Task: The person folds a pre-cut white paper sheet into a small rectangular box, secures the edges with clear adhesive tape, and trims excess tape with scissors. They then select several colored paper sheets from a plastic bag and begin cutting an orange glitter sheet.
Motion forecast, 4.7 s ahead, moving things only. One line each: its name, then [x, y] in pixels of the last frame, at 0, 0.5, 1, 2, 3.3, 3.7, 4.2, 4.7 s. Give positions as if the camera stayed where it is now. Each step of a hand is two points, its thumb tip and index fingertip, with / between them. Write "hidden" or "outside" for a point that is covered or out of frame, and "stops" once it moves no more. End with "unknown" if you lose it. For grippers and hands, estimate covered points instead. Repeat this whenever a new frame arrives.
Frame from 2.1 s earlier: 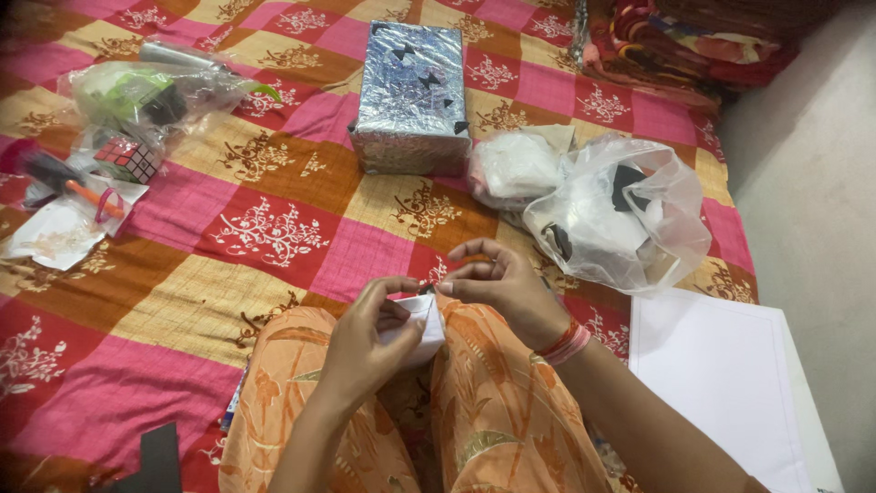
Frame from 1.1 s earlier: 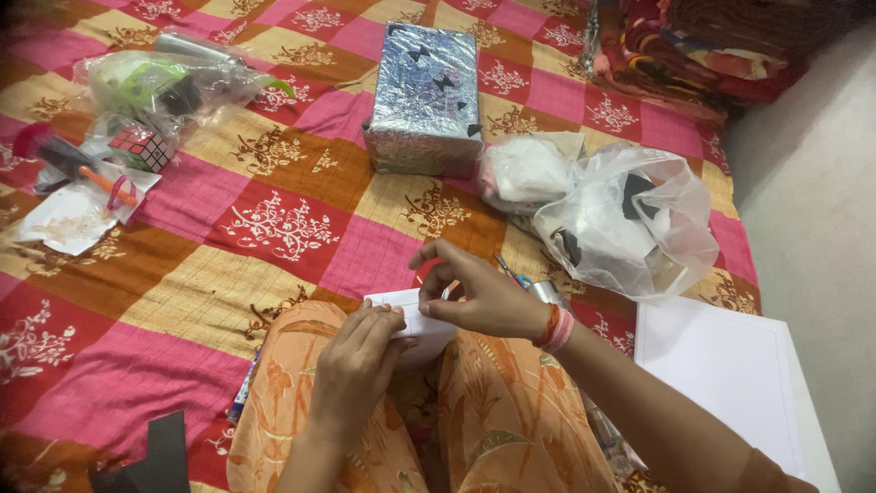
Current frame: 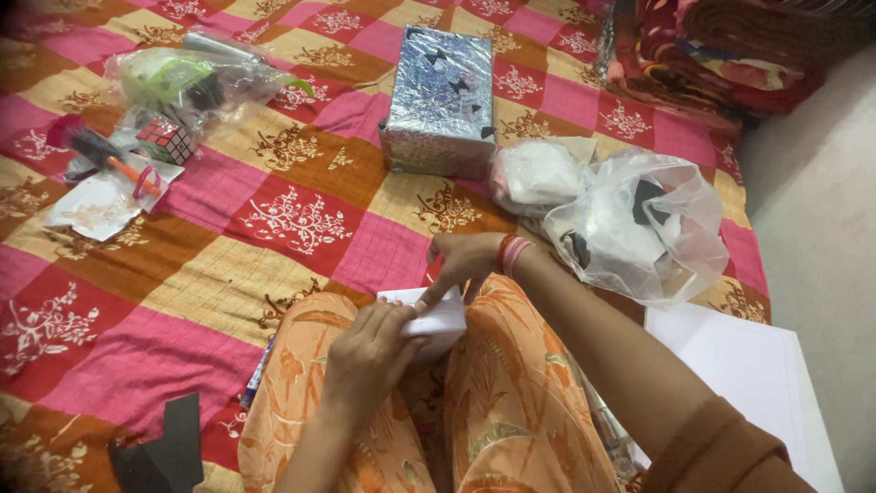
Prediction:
small white paper box: [427, 320] [424, 297] [400, 235] [421, 242] [391, 229] [406, 232] stops
roll of clear tape: hidden hidden [326, 258] [395, 221] [472, 246] stops
translucent plastic bag of craft scraps: [638, 227] [638, 227] [652, 213] [640, 217] [650, 212] [652, 211] [622, 244] [627, 247]
bunch of white, magenta and black paper scraps: [631, 233] [631, 233] [631, 233] [631, 233] [631, 233] [625, 233] [594, 262] [601, 258]
left hand: [422, 340]/[409, 308] [424, 295]/[396, 250] [383, 261]/[353, 256] [411, 281]/[382, 247] [412, 289]/[417, 257] [576, 254]/[573, 240] [548, 227]/[571, 222] [556, 231]/[597, 178]
right hand: [424, 309]/[431, 263] [523, 224]/[517, 223] [577, 240]/[605, 211] [395, 237]/[409, 194] [580, 245]/[623, 217] [559, 280]/[562, 261] [618, 245]/[619, 235] [569, 292]/[558, 226]

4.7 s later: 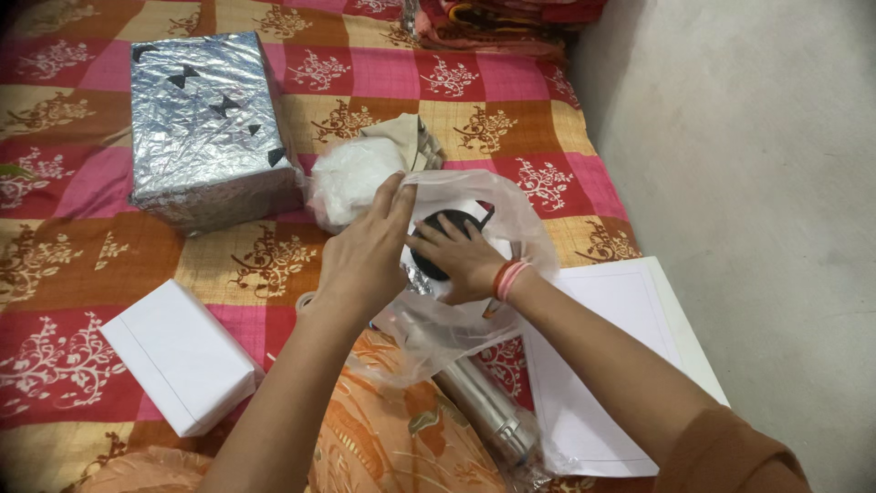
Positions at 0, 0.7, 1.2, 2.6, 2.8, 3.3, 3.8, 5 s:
translucent plastic bag of craft scraps: [458, 271] [454, 284] [467, 283] [471, 277] [463, 279] [456, 282] [469, 320] [461, 268]
bunch of white, magenta and black paper scraps: [463, 253] [525, 219] [532, 390] [544, 417] stops
purple paper sheet: hidden [453, 276] [453, 276] [448, 304] [483, 306] [531, 252] [430, 246] [256, 360]
mustard yellow paper sheet: hidden [439, 251] [439, 251] hidden [448, 270] [491, 303] [375, 355] [225, 350]
pale green paper sheet: hidden hidden hidden [418, 298] [434, 286] [487, 242] [366, 235] [220, 385]
left hand: [385, 264]/[406, 186] [389, 281]/[409, 206] [405, 283]/[435, 209] [383, 284]/[419, 204] [365, 284]/[402, 202] [382, 286]/[418, 205] [386, 230]/[378, 177] [376, 276]/[386, 220]
right hand: [442, 305]/[403, 236] [552, 230]/[541, 205] [561, 364]/[552, 341] [481, 325]/[465, 311] [494, 297]/[481, 282] [566, 230]/[564, 220] [485, 211]/[471, 189] [407, 273]/[418, 246]

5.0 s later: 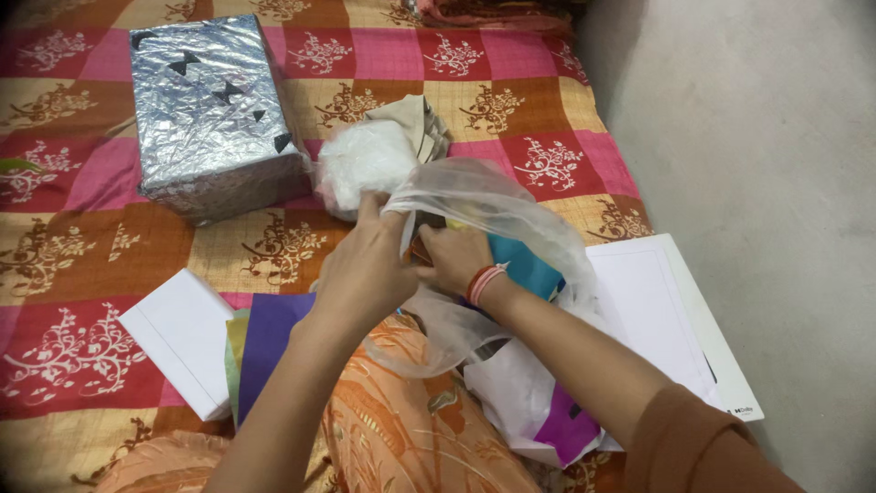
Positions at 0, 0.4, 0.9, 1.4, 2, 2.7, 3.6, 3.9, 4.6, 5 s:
translucent plastic bag of craft scraps: [479, 260] [494, 259] [514, 260] [496, 261] [484, 261] [502, 259] [514, 232] [493, 251] [489, 249] [541, 263]
orange glitter sheet: hidden [480, 248] [496, 228] [462, 242] [431, 275] [441, 260] [449, 264] [454, 271] [445, 268] [461, 278]
left hand: [393, 270]/[402, 213] [390, 261]/[406, 202] [435, 293]/[445, 206] [446, 252]/[436, 224] [402, 245]/[418, 204] [410, 244]/[413, 177] [420, 267]/[427, 183] [430, 281]/[439, 194] [417, 277]/[426, 177] [422, 271]/[429, 176]
right hand: [421, 266]/[431, 238] [475, 224]/[460, 192] [522, 215]/[529, 193] [518, 219]/[493, 233] [500, 281]/[505, 269] [479, 217]/[487, 214] [538, 172]/[544, 178] [486, 228]/[477, 214] [454, 241]/[437, 219] [555, 270]/[527, 241]

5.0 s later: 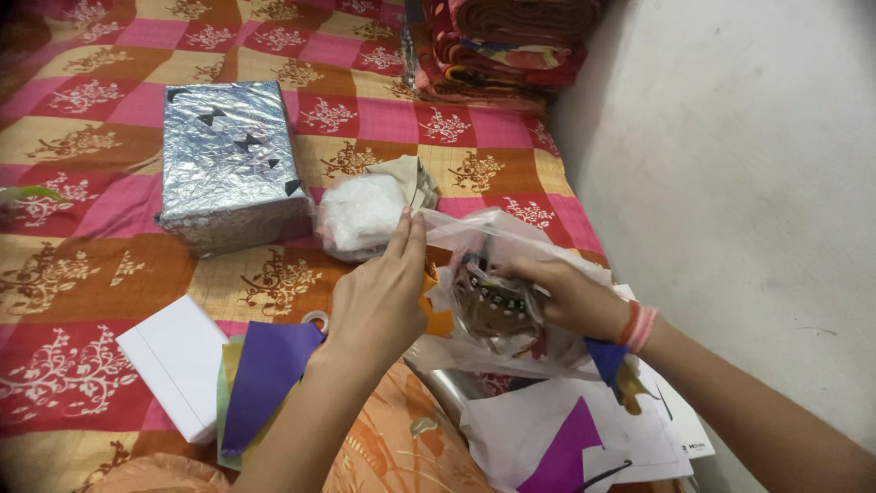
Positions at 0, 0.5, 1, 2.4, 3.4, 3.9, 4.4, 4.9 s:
translucent plastic bag of craft scraps: [506, 294] [508, 316] [520, 273] [471, 247] stops
purple paper sheet: [267, 379] [267, 379] [267, 379] [267, 379] [267, 379] [267, 379] [253, 385] [266, 336]
mustard yellow paper sheet: [233, 367] [233, 367] [233, 367] [233, 367] [233, 367] [233, 367] [251, 448] [246, 323]
pale green paper sheet: [224, 397] [224, 397] [224, 397] [224, 397] [224, 397] [224, 397] [218, 394] [250, 302]
orange glitter sheet: [434, 301] [436, 316] [438, 333] [145, 469] [161, 388] [147, 402] [58, 412] [29, 414]
left hand: [400, 298]/[410, 214] [415, 312]/[430, 228] [395, 339]/[433, 238] [157, 440]/[153, 419] [171, 412]/[188, 407] [151, 425]/[98, 404] [116, 426]/[0, 452] [71, 431]/outside
right hand: [518, 301]/[493, 274] [539, 358]/[533, 350] [579, 282]/[567, 260] [232, 361]/[227, 379] [232, 362]/[234, 345] [246, 340]/[247, 335] [271, 391]/[290, 290] [298, 318]/[296, 300]

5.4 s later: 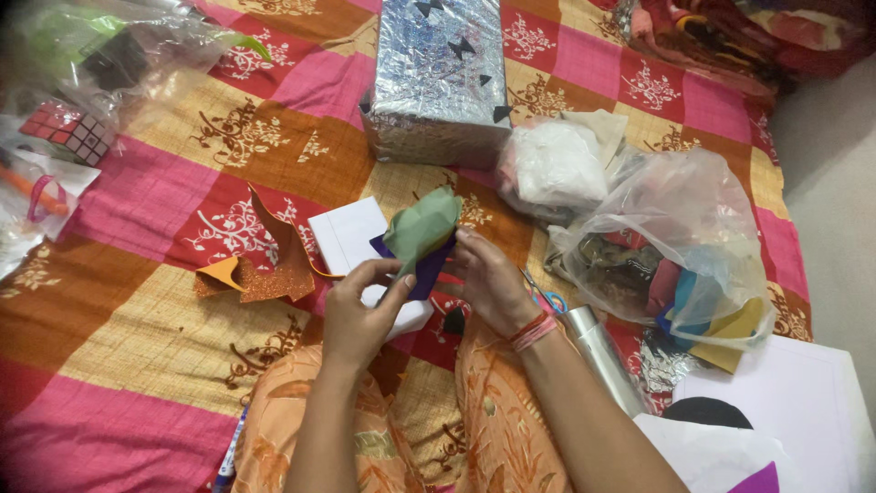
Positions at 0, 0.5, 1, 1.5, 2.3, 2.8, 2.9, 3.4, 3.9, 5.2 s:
small white paper box: [361, 257] [361, 257] [361, 257] [361, 257] [364, 272] [367, 272] [367, 271] [369, 274] [391, 258] [402, 257]
purple paper sheet: [424, 263] [458, 280] [442, 259] [406, 259] [374, 263] [380, 260] [380, 259] [382, 259] [411, 246] [432, 234]
mustard yellow paper sheet: [428, 244] [429, 280] [404, 268] [329, 274] [356, 297] [329, 267] [324, 261] [323, 265] [353, 261] [308, 260]
pale green paper sheet: [422, 226] [309, 240] [317, 246] [256, 260] [280, 258] [273, 255] [270, 254] [248, 262] stops
left hand: [411, 279]/[402, 267] [250, 263]/[252, 259] [356, 278]/[353, 271] [301, 291]/[278, 243] [356, 304]/[347, 244] [354, 282]/[319, 245] [339, 279]/[319, 236] [334, 284]/[323, 262] [350, 278]/[349, 235] [317, 284]/[290, 266]
right hand: [461, 234]/[439, 237] [455, 261]/[444, 234] [415, 245]/[414, 229] [415, 241]/[408, 222] [389, 268]/[390, 203] [389, 270]/[401, 200] [389, 269]/[401, 200] [388, 267]/[397, 204] [417, 245]/[434, 203] [442, 229]/[450, 201]

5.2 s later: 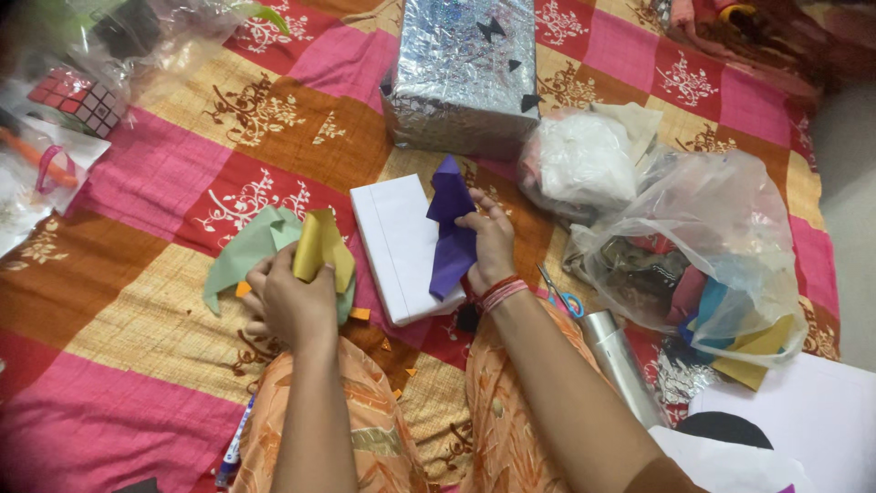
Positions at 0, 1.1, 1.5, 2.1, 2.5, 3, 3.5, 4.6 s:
purple paper sheet: [450, 226] [502, 216] [501, 207] [475, 207] [604, 258] [673, 233] [695, 272] [695, 272]
mustard yellow paper sheet: [322, 246] [479, 187] [460, 201] [430, 218] [550, 286] [619, 266] [686, 246] [686, 246]
pale green paper sheet: [256, 251] [265, 220] [215, 215] [403, 174] [590, 331] [640, 262] [651, 286] [651, 286]
orange glitter sheet: [246, 289] [301, 276] [282, 279] [403, 263] [436, 278] [488, 277] [414, 240] [405, 260]
small blue-handled scissors: [561, 296] [561, 296] [561, 296] [561, 296] [561, 296] [561, 296] [555, 273] hidden
left hand: [329, 271]/[303, 251] [314, 239]/[281, 233] [248, 240]/[182, 226] [385, 251]/[320, 198] [379, 246]/[345, 204] [423, 267]/[391, 235] [396, 282]/[407, 276] [445, 309]/[417, 249]
right hand: [460, 220]/[469, 192] [477, 206]/[467, 196] [475, 205]/[459, 195] [452, 219]/[451, 208] [592, 289]/[574, 279] [686, 215]/[692, 208] [539, 286]/[546, 265] [448, 220]/[460, 224]

